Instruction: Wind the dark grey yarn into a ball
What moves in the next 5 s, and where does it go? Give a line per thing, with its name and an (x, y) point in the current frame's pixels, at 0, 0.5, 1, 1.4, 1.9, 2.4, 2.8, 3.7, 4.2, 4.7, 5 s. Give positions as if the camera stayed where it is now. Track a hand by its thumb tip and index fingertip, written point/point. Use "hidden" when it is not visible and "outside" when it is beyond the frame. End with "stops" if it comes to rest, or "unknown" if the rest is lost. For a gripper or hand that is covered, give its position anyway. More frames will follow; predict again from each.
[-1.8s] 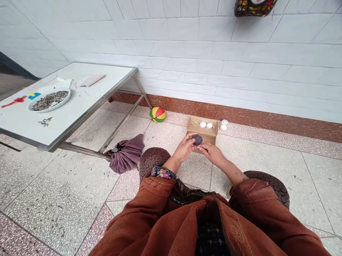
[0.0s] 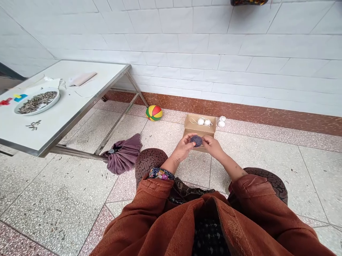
large dark grey yarn ball: (196, 141) (197, 143) (195, 130) (201, 138) (196, 131) (204, 139) (196, 130) (199, 131) (200, 138) (195, 131) (199, 136)
left hand: (197, 144)/(196, 135) (200, 148)/(196, 134) (199, 133)/(193, 120) (203, 144)/(201, 126) (197, 132)/(194, 123) (204, 143)/(205, 129) (198, 132)/(194, 123) (199, 133)/(199, 127) (203, 142)/(202, 129) (198, 131)/(196, 128) (202, 139)/(200, 128)
right hand: (200, 141)/(200, 144) (198, 138)/(197, 139) (197, 138)/(197, 141) (205, 127)/(204, 130) (200, 137)/(201, 141) (204, 130)/(203, 133) (200, 137)/(200, 140) (202, 136)/(202, 139) (203, 131)/(203, 135) (200, 138)/(200, 141) (203, 131)/(203, 134)

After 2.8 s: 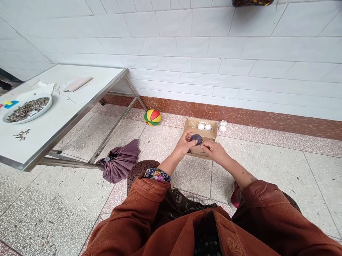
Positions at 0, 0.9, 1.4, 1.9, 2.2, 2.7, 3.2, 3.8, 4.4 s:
large dark grey yarn ball: (196, 139) (199, 141) (201, 148) (195, 141) (200, 146) (199, 141) (201, 148) (195, 139) (204, 150)
left hand: (198, 142)/(195, 132) (200, 144)/(199, 137) (204, 153)/(203, 138) (199, 141)/(197, 137) (203, 150)/(201, 137) (200, 144)/(201, 136) (203, 152)/(202, 136) (198, 140)/(195, 132) (202, 150)/(207, 138)

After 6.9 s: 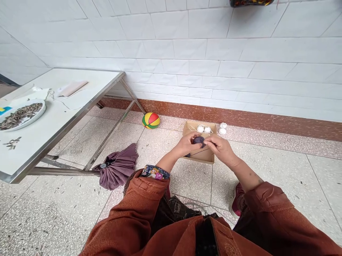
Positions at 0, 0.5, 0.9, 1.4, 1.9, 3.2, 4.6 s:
large dark grey yarn ball: (199, 142) (196, 136) (204, 149) (198, 138) (206, 145) (205, 142) (205, 154)
left hand: (203, 146)/(203, 135) (199, 140)/(197, 131) (204, 154)/(207, 138) (200, 142)/(198, 134) (204, 149)/(208, 137) (204, 146)/(208, 137) (207, 156)/(205, 151)
right hand: (206, 142)/(204, 145) (200, 149)/(200, 153) (207, 140)/(206, 144) (202, 148)/(202, 152) (208, 141)/(207, 144) (210, 144)/(209, 147) (209, 143)/(209, 146)

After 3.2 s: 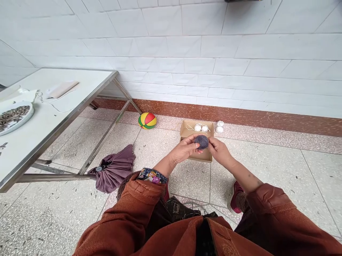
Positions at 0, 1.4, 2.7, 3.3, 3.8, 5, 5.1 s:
large dark grey yarn ball: (201, 142) (203, 154) (204, 147) (197, 140) (199, 141) (197, 138) (196, 138)
left hand: (200, 146)/(204, 137) (204, 156)/(202, 150) (204, 153)/(202, 141) (199, 147)/(196, 136) (200, 145)/(197, 136) stops
right hand: (207, 143)/(206, 146) (206, 143)/(206, 146) (207, 142)/(205, 145) (202, 147)/(200, 149) (203, 145)/(202, 147) (200, 148)/(198, 151) (199, 151)/(198, 153)

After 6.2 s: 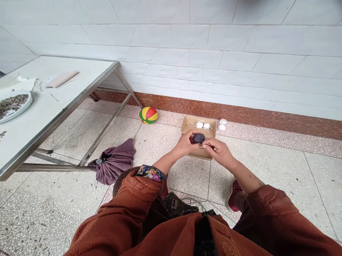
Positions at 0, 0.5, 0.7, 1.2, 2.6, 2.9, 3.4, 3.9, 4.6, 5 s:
large dark grey yarn ball: (199, 139) (203, 142) (199, 137) (203, 148) (198, 137) (204, 149) (200, 142) (198, 138) (202, 147) (205, 147)
left hand: (202, 147)/(201, 135) (203, 147)/(207, 136) (201, 142)/(201, 133) (203, 154)/(208, 134) (202, 143)/(202, 132) (205, 154)/(208, 134) (200, 147)/(205, 136) (201, 139)/(201, 129) (203, 149)/(206, 135) (202, 147)/(209, 136)
right hand: (204, 146)/(202, 147) (207, 140)/(207, 143) (203, 146)/(203, 148) (207, 139)/(208, 142) (203, 147)/(204, 151) (207, 142)/(207, 144) (206, 141)/(206, 145) (202, 146)/(201, 149) (207, 142)/(207, 144) (207, 140)/(207, 144)

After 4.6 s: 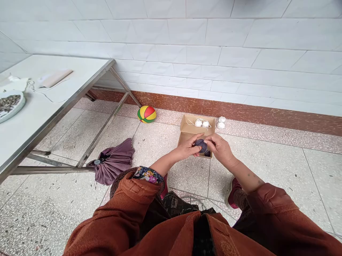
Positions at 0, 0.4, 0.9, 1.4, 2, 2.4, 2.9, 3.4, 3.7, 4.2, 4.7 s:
large dark grey yarn ball: (201, 146) (204, 146) (195, 137) (207, 146) (196, 138) (205, 148) (192, 136) (204, 147) (197, 138) (200, 148) (193, 136)
left hand: (202, 148)/(204, 134) (201, 147)/(208, 135) (198, 140)/(196, 132) (205, 151)/(210, 136) (198, 142)/(198, 132) (203, 152)/(207, 135) (196, 139)/(194, 131) (202, 152)/(207, 135) (198, 142)/(200, 133) (201, 152)/(205, 136) (194, 139)/(196, 131)
right hand: (205, 140)/(205, 143) (206, 139)/(206, 143) (199, 148)/(198, 149) (208, 137)/(208, 142) (201, 148)/(200, 150) (208, 137)/(207, 141) (197, 152)/(199, 156) (206, 137)/(207, 141) (199, 147)/(199, 150) (204, 139)/(204, 142) (197, 150)/(199, 154)

